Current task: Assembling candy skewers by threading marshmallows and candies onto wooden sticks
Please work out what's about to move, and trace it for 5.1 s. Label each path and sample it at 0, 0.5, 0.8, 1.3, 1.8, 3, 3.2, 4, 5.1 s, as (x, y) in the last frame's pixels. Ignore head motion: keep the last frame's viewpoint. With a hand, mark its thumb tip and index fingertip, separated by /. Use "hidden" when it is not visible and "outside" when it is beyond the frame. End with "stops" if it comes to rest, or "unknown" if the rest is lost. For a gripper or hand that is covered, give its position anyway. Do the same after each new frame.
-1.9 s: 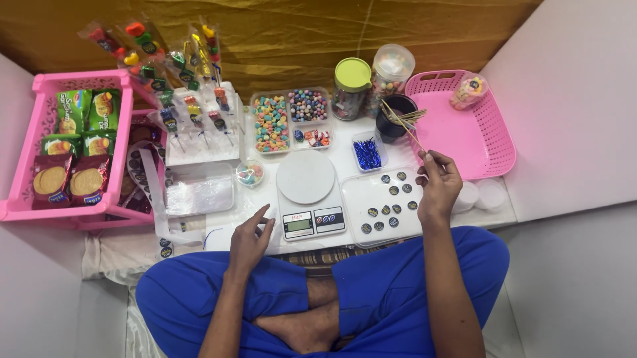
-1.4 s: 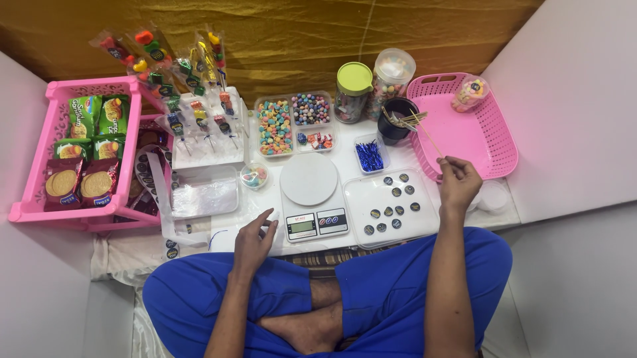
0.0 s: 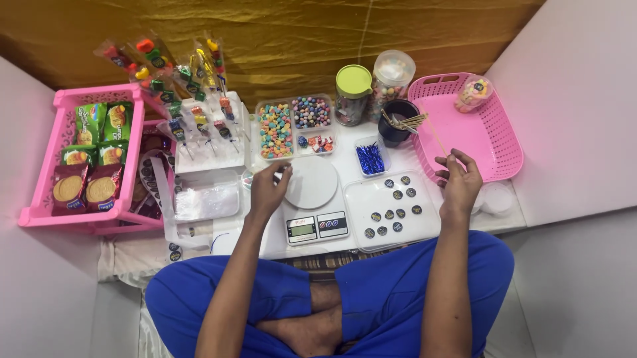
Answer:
wooden skewer: (437, 138) (434, 144) (433, 131) (434, 128) (379, 155) (298, 202) stops
orange wrapped candy: hidden hidden hidden hidden (295, 150) (258, 195) (261, 195) (266, 196) (275, 198)
left hand: (290, 169)/(290, 165) (315, 146)/(318, 139) (322, 148)/(329, 145) (324, 150)/(327, 143) (301, 154)/(296, 148) (258, 199)/(262, 194) (259, 198)/(264, 193) (260, 197)/(269, 194) (277, 202)/(278, 196)
right hand: (450, 157)/(453, 150) (446, 156)/(451, 150) (447, 152)/(451, 147) (449, 151)/(454, 145) (393, 166)/(392, 153) (328, 207)/(322, 204) stops

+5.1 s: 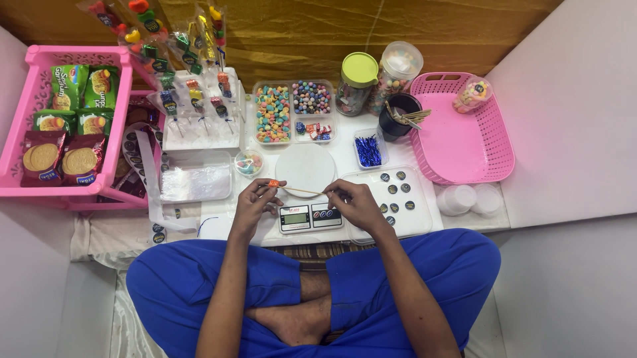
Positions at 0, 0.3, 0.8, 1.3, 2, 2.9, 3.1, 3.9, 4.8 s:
wooden skewer: (302, 191) (300, 191) (296, 194) (306, 183) (332, 158) (347, 145) (348, 145) (349, 147) (293, 183)
orange wrapped candy: (274, 183) (276, 185) (281, 187) (264, 178) (294, 155) hidden hidden hidden hidden
left hand: (276, 188)/(277, 182) (279, 190)/(278, 183) (284, 193)/(282, 184) (267, 184)/(266, 177) (299, 159)/(293, 145) (312, 136)/(309, 133) (311, 135)/(310, 133) (314, 128)/(315, 121) (259, 182)/(250, 171)
right hand: (330, 194)/(324, 193) (326, 196)/(320, 193) (320, 200)/(317, 198) (335, 188)/(332, 186) (358, 170)/(356, 167) (373, 160)/(370, 157) (374, 160)/(371, 158) (374, 162)/(371, 159) (326, 193)/(322, 190)

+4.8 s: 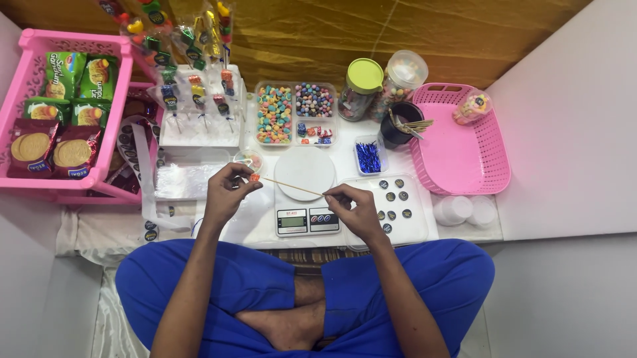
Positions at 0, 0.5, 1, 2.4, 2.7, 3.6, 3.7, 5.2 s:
wooden skewer: (296, 187) (292, 191) (291, 191) (289, 195) (289, 194) (288, 195) (288, 195) (365, 142)
orange wrapped candy: (254, 178) (254, 178) (256, 179) (261, 181) (265, 182) (272, 187) (272, 186) (356, 129)
left hand: (260, 183)/(251, 171) (255, 180)/(252, 176) (256, 180)/(254, 175) (270, 186)/(259, 175) (273, 189)/(263, 176) (272, 194)/(271, 181) (273, 194)/(272, 175) (326, 129)/(323, 126)
right hand: (328, 198)/(325, 196) (323, 201)/(320, 198) (324, 201)/(321, 199) (315, 205)/(312, 202) (313, 205)/(309, 203) (312, 205)/(308, 203) (313, 205)/(308, 203) (381, 164)/(378, 162)

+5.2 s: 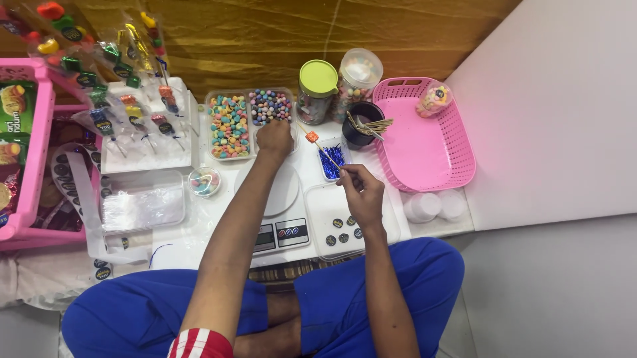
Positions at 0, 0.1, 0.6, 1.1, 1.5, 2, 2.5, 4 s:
wooden skewer: (322, 150) (323, 150) (321, 154) (284, 180) (260, 203) (254, 210) stops
orange wrapped candy: (312, 137) (312, 137) (310, 142) (270, 171) (245, 197) (237, 204) stops
pink wrapped candy: hidden hidden hidden (249, 176) (207, 193) (216, 196) (219, 197) (227, 203)
left hand: (288, 135)/(285, 131) (287, 135)/(285, 131) (285, 142)/(283, 141) (244, 177)/(245, 168) (203, 198)/(208, 191) (211, 202)/(218, 192) (214, 204)/(219, 193) (223, 209)/(227, 194)
right hand: (342, 171)/(339, 169) (343, 171)/(339, 170) (341, 175)/(338, 173) (311, 194)/(307, 192) (290, 211)/(286, 209) (283, 218)/(280, 217) (286, 217)/(282, 216) (280, 220)/(276, 216)

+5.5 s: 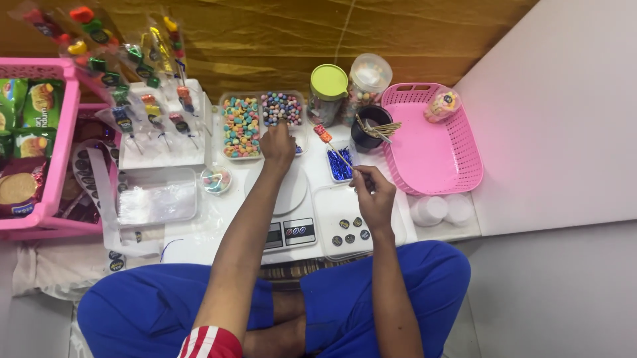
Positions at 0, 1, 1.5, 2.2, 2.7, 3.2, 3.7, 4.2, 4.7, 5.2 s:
wooden skewer: (335, 151) (269, 212) (264, 215) (265, 216) (263, 216) (262, 216) (284, 191) (301, 176) stops
orange wrapped candy: (326, 137) (252, 208) (249, 212) (248, 215) (246, 214) (247, 215) (272, 188) (291, 172) stops
pink wrapped candy: (320, 130) (243, 206) (240, 210) (239, 213) (236, 212) (238, 212) (264, 185) (285, 168) stops
red wrapped candy: hidden (220, 205) (223, 208) (229, 212) (227, 211) (229, 211) (255, 184) (277, 165) stops
left hand: (291, 138)/(285, 132) (219, 216)/(214, 204) (223, 219)/(219, 208) (230, 221)/(226, 209) (228, 222)/(221, 205) (230, 223)/(223, 206) (220, 217)/(209, 193) (215, 213)/(210, 192) (222, 215)/(218, 196) (243, 221)/(241, 207)
right hand: (355, 172)/(353, 169) (297, 219)/(294, 217) (293, 223)/(289, 223) (290, 223)/(285, 222) (287, 223)/(282, 221) (286, 224)/(282, 222) (305, 202)/(302, 201) (320, 189)/(317, 188) (320, 194)/(317, 185) (323, 190)/(323, 188)

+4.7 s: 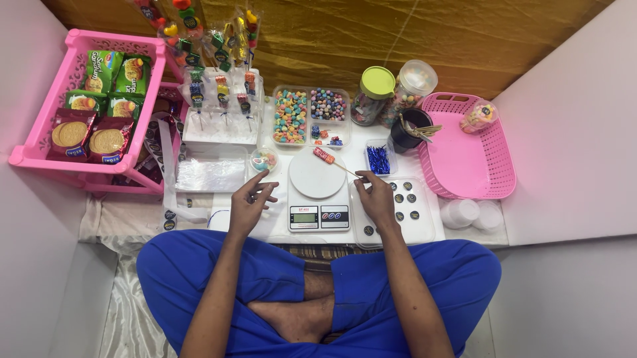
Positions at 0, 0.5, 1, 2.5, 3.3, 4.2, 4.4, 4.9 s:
wooden skewer: hidden hidden hidden (427, 131) (468, 125) (487, 99) (484, 99) (475, 100)
left hand: (271, 187)/(269, 170) (289, 195)/(289, 182) (374, 243)/(358, 203) (239, 179)/(248, 175) (254, 186)/(256, 183) (336, 141)/(340, 143) (338, 144)/(343, 140) (342, 141)/(345, 137)
right hand: (358, 182)/(356, 174) (365, 176)/(364, 174) (365, 190)/(359, 167) (441, 134)/(444, 122) (487, 133)/(490, 129) (492, 134)/(498, 135) (490, 133)/(495, 133) (485, 133)/(491, 132)

